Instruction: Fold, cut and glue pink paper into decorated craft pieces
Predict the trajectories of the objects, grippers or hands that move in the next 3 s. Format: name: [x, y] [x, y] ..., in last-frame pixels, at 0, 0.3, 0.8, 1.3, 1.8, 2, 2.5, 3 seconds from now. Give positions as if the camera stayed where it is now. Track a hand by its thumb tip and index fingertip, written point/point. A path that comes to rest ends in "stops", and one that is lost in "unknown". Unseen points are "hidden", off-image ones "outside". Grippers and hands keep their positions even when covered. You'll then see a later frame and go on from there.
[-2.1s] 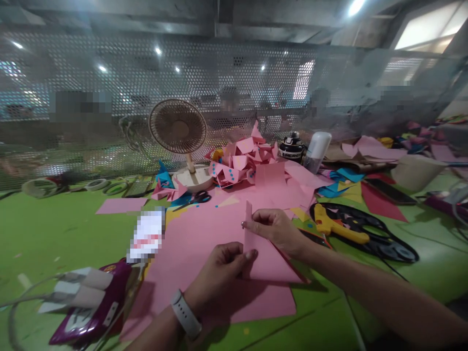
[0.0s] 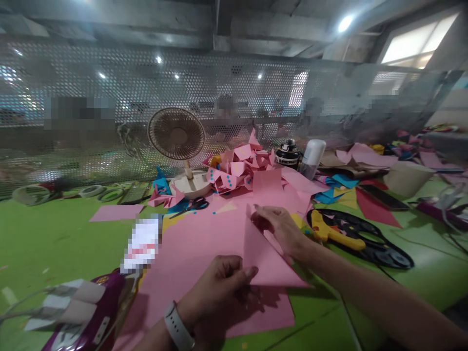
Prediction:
folded pink paper triangle: [265, 259] [222, 220] [229, 224] [225, 222] [222, 229] stops
left hand: [255, 264]/[248, 283] [227, 237]/[231, 243] [237, 245]/[241, 250] [229, 239]/[232, 244] [239, 247]/[245, 253] [238, 245]/[243, 255] [240, 247]/[243, 254] [242, 249]/[246, 253]
right hand: [258, 210]/[253, 222] [253, 225]/[246, 224] [243, 233]/[240, 244] [256, 212]/[248, 224] [244, 230]/[248, 248] [251, 217]/[252, 235] [245, 233]/[245, 241] [242, 242]/[243, 244]

